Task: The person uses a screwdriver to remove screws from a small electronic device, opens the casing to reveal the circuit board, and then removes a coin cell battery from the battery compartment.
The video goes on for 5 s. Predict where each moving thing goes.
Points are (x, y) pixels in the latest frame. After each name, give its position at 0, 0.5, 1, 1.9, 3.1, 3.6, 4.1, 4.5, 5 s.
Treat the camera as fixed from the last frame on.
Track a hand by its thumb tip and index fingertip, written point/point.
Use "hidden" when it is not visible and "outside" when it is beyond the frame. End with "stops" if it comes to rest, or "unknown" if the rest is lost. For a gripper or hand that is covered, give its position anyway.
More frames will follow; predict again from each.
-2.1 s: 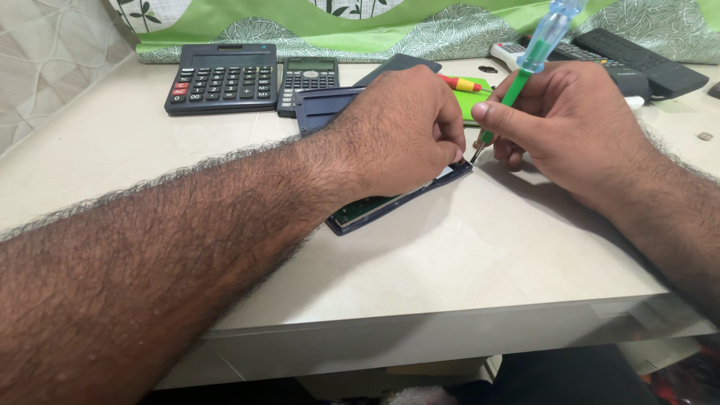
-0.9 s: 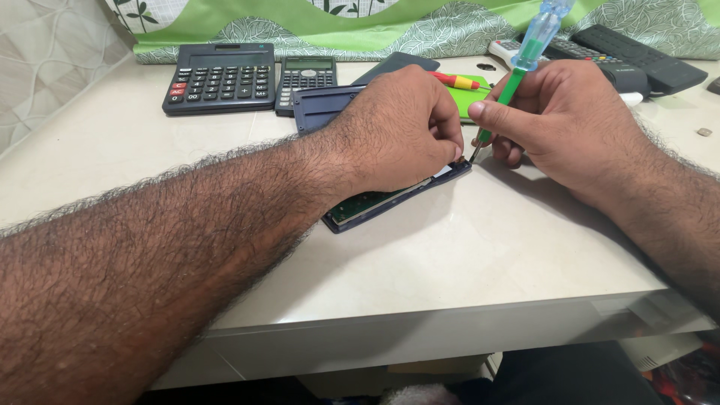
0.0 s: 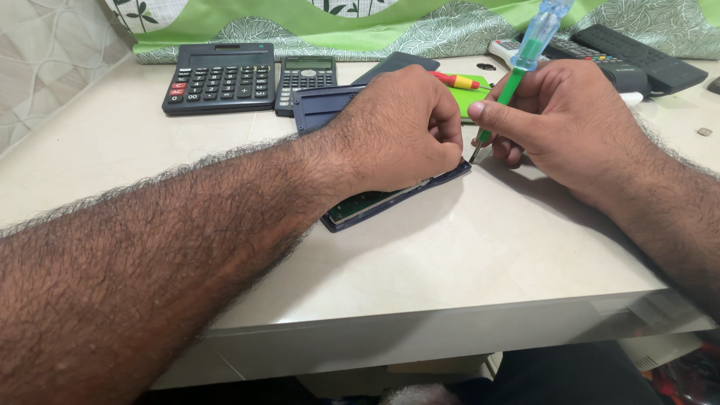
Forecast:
green screwdriver with clear blue handle: (520, 71) (521, 69) (519, 70) (519, 70) (520, 70) (548, 44) (504, 68) (481, 113) (480, 119)
left hand: (446, 155)/(439, 161) (446, 154)/(440, 160) (445, 154)/(441, 161) (444, 150)/(443, 157) (443, 167)/(424, 149) (447, 166)/(424, 147) (446, 160)/(420, 142) stops
right hand: (483, 108)/(487, 129) (484, 107)/(489, 127) (482, 108)/(488, 129) (482, 109)/(488, 129) (475, 112)/(476, 116) (497, 78)/(491, 94) (502, 96)/(499, 103) (505, 136)/(495, 120) (508, 139)/(498, 124)

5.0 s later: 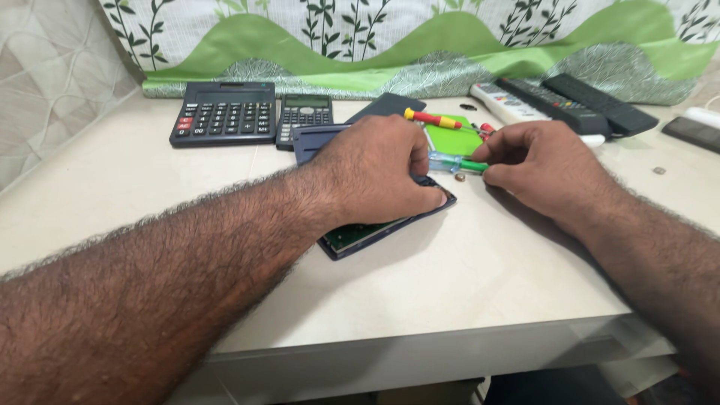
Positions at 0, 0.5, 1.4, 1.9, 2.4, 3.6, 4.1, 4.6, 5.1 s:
green screwdriver with clear blue handle: (460, 164) (454, 166) (454, 166) (454, 166) (454, 166) (498, 87) (515, 85) (514, 94) (525, 100)
small silver coin cell battery: (659, 171) hidden hidden (433, 140) (422, 125) (410, 108) (412, 118) (419, 117) (419, 111)
left hand: (438, 206)/(406, 180) (435, 202)/(407, 178) (424, 179)/(403, 173) (426, 150)/(423, 141) (422, 132)/(418, 126) (403, 115)/(406, 108) (415, 127)/(409, 119) (423, 121)/(419, 112) (417, 113)/(422, 104)
right hand: (488, 179)/(479, 165) (604, 164)/(608, 154) (590, 149)/(589, 143) (452, 131)/(446, 128) (452, 119)/(451, 119) (505, 75)/(494, 93) (518, 61)/(498, 81) (485, 86)/(474, 91) (465, 98)/(466, 89)

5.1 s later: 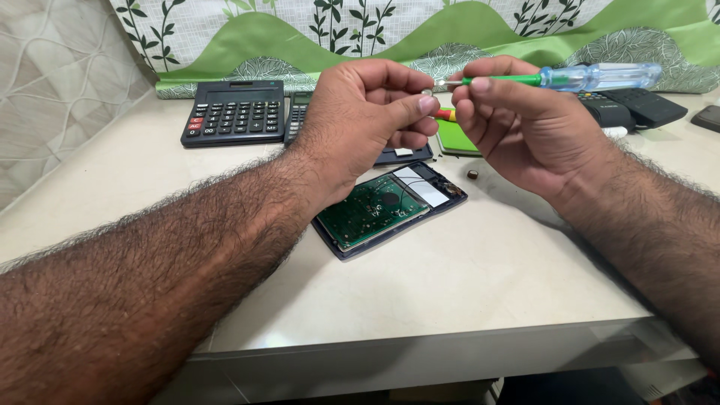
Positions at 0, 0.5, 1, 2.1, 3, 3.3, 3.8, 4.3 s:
small silver coin cell battery: (428, 93) (430, 95) (426, 103) (423, 111) stops
left hand: (427, 99)/(432, 89) (426, 103)/(436, 89) (427, 110)/(430, 100) (423, 118)/(424, 108) (424, 120)/(426, 113) stops
right hand: (478, 82)/(480, 72) (471, 90)/(469, 81) (469, 93)/(466, 86) (460, 105)/(460, 98) (456, 112)/(456, 102) (457, 111)/(454, 103) (453, 115)/(451, 105) (453, 116)/(451, 107)

